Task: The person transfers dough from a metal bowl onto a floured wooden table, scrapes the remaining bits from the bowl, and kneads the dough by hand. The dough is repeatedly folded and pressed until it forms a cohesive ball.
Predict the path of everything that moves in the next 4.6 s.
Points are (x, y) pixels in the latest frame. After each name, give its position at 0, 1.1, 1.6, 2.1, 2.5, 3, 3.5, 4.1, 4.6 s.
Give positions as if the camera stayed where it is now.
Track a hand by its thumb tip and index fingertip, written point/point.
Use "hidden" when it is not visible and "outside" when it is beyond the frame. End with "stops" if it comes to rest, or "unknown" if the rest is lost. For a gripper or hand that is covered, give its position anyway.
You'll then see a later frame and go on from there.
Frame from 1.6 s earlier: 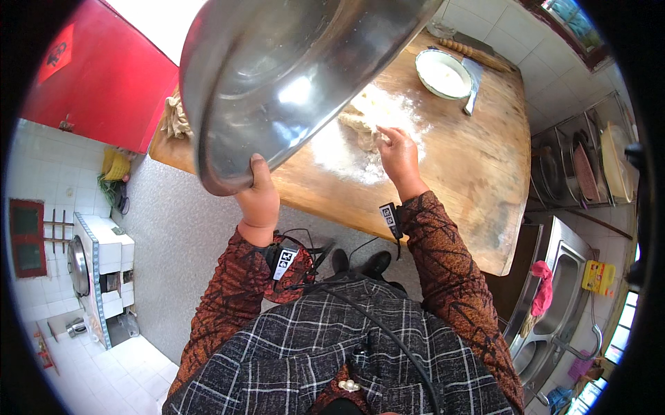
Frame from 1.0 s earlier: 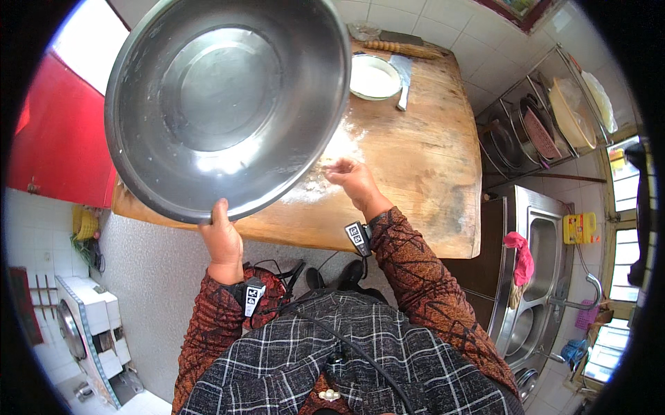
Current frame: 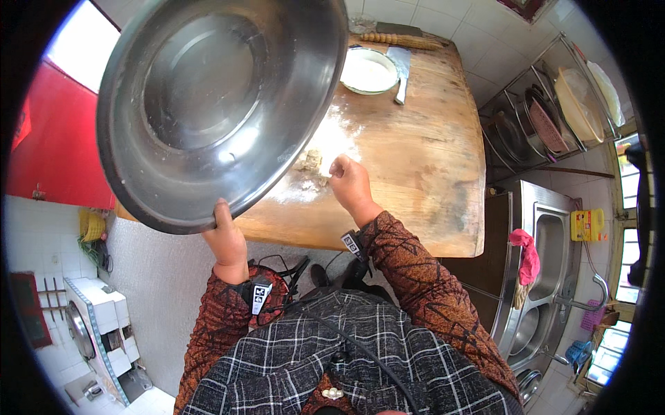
large steel bowl: (220, 104) (458, 98) (451, 83) (448, 72) stops
lump of dough: (316, 151) (316, 151) (316, 151) (316, 151) (316, 151) (316, 151) (316, 151) (316, 151) (277, 127)
left hand: (219, 200)/(213, 190) (247, 182)/(240, 170) (246, 197)/(230, 182) stops
right hand: (334, 173)/(331, 169) (478, 152)/(470, 153) (474, 120)/(465, 122) (408, 139)/(406, 130) (377, 181)/(373, 151) unknown

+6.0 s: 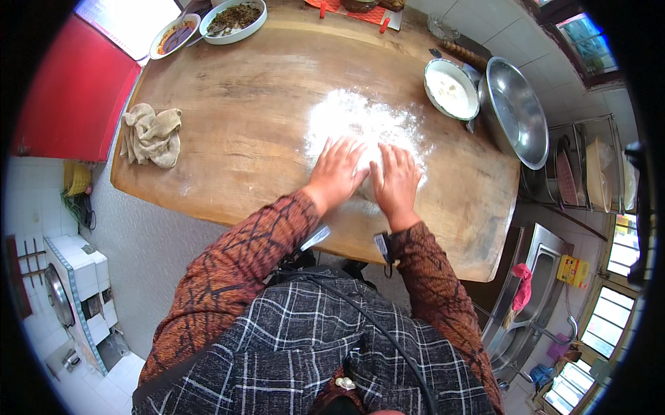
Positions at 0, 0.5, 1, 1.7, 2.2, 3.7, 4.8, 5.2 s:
lump of dough: (365, 166) (367, 166) (372, 148) (360, 169) (361, 164) (356, 198) (366, 183) (363, 177)
left hand: (366, 173)/(365, 145) (368, 161)/(366, 128) (356, 128)/(349, 124) (358, 161)/(358, 140) (352, 136)/(344, 133) (351, 198)/(352, 181) (348, 177)/(351, 156) (367, 172)/(367, 149)
right hand: (368, 168)/(380, 147) (373, 149)/(381, 140) (377, 182)/(371, 165) (365, 156)/(369, 144) (372, 160)/(377, 159) (354, 203)/(358, 178) (394, 183)/(389, 164) (366, 172)/(371, 153)

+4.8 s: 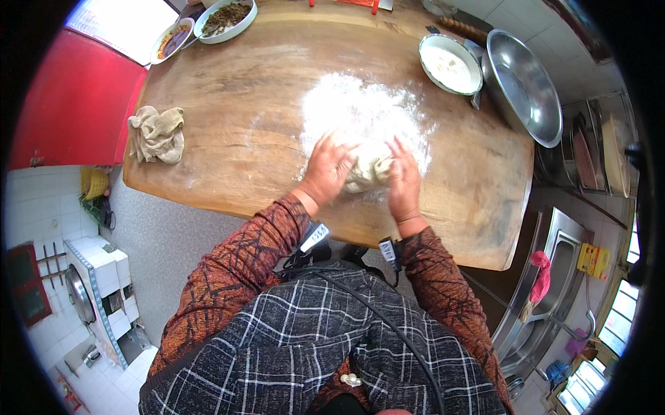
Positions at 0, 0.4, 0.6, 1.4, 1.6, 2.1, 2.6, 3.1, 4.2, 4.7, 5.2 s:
lump of dough: (367, 166) (363, 159) (365, 146) (362, 180) (362, 164) (362, 156) (358, 180) (363, 154) (353, 148) (357, 190) (366, 150)
left hand: (347, 161)/(349, 139) (366, 155)/(365, 131) (368, 131)/(366, 117) (358, 167)/(357, 152) (358, 141)/(355, 137) (347, 114)/(352, 121) (349, 165)/(351, 154) (353, 124)/(348, 128) (346, 118)/(344, 119) (354, 209)/(362, 186) (364, 133)/(364, 124)
right hand: (396, 165)/(390, 145) (366, 154)/(370, 135) (372, 129)/(375, 124) (365, 175)/(369, 156) (371, 146)/(373, 142) (377, 127)/(384, 142) (367, 167)/(370, 160) (379, 123)/(379, 133) (361, 114)/(366, 122) (362, 198)/(369, 174) (386, 128)/(388, 132)

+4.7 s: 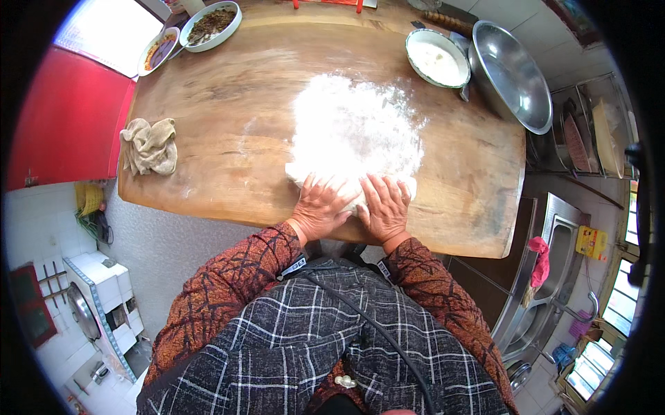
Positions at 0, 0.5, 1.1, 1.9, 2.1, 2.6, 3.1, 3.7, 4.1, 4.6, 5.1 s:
lump of dough: (352, 189) (359, 149) (352, 196) (353, 181) (342, 193) (343, 175) (347, 172) (346, 170) (346, 157) (352, 194) (356, 162)
left hand: (351, 208)/(357, 184) (355, 132)/(355, 123) (344, 184)/(341, 170) (332, 147)/(331, 153) (325, 189)/(323, 176) (325, 160)/(325, 152) (317, 142)/(317, 148) (314, 153)/(317, 150) (313, 126)/(312, 130) (341, 209)/(350, 192) (344, 147)/(345, 140)
right hand: (358, 196)/(363, 173) (377, 125)/(380, 129) (370, 181)/(372, 177) (374, 150)/(378, 165) (340, 195)/(346, 178) (347, 154)/(352, 151) (349, 141)/(359, 154) (325, 155)/(331, 150) (326, 129)/(337, 132) (365, 203)/(370, 182) (380, 143)/(381, 146)

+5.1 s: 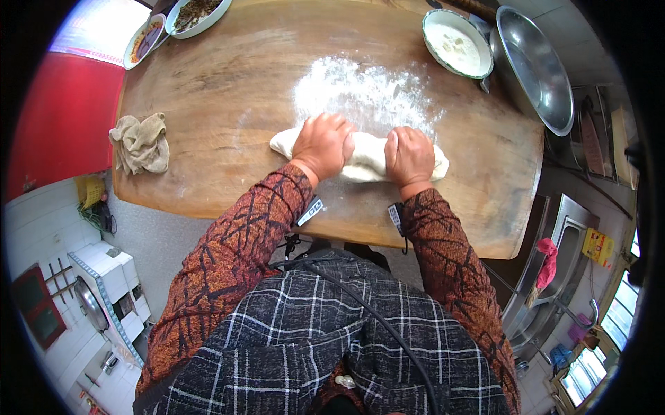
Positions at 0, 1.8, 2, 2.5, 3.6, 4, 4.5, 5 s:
lump of dough: (364, 156) (352, 171) (353, 171) (351, 139) (362, 145) (365, 150) (366, 174) (365, 157)
left hand: (350, 139)/(352, 130) (330, 175)/(330, 155) (333, 186)/(332, 157) (335, 113)/(336, 89) (343, 130)/(346, 106) (345, 141)/(352, 128) (344, 157)/(352, 136) (346, 136)/(353, 121)
right hand: (390, 135)/(391, 138) (365, 174)/(361, 159) (338, 180)/(335, 149) (353, 105)/(353, 87) (395, 134)/(393, 111) (396, 141)/(394, 123) (399, 162)/(397, 136) (398, 137)/(399, 117)

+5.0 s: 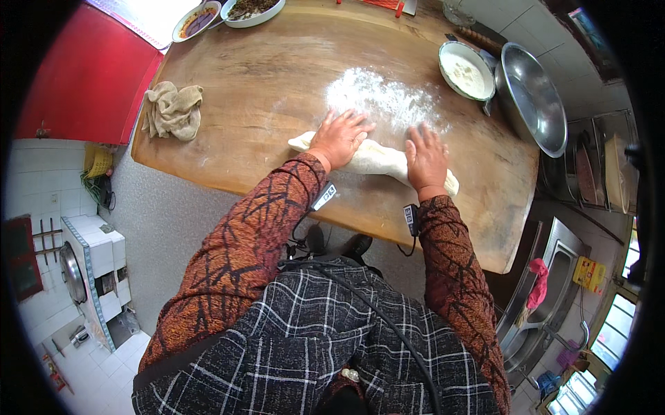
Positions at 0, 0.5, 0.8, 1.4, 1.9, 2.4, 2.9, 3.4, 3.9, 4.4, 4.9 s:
lump of dough: (377, 160) (371, 178) (372, 171) (379, 165) (386, 164) (375, 167) (384, 152) (370, 185) (370, 180) (368, 179) (359, 197)
left hand: (364, 138)/(371, 126) (373, 185)/(379, 166) (381, 161)/(381, 146) (328, 145)/(318, 117) (374, 165)/(373, 153) (375, 172)/(381, 151) (385, 134)/(386, 125) (371, 173)/(373, 161) (372, 160)/(369, 152) (372, 144)/(367, 144) (356, 192)/(356, 174)
right hand: (408, 146)/(411, 130) (375, 181)/(383, 156) (381, 159)/(384, 134) (441, 174)/(460, 162) (387, 180)/(399, 169) (381, 176)/(386, 152) (398, 135)/(398, 135) (378, 181)/(386, 166) (380, 158)/(385, 159) (382, 151)/(391, 162) (365, 191)/(374, 181)

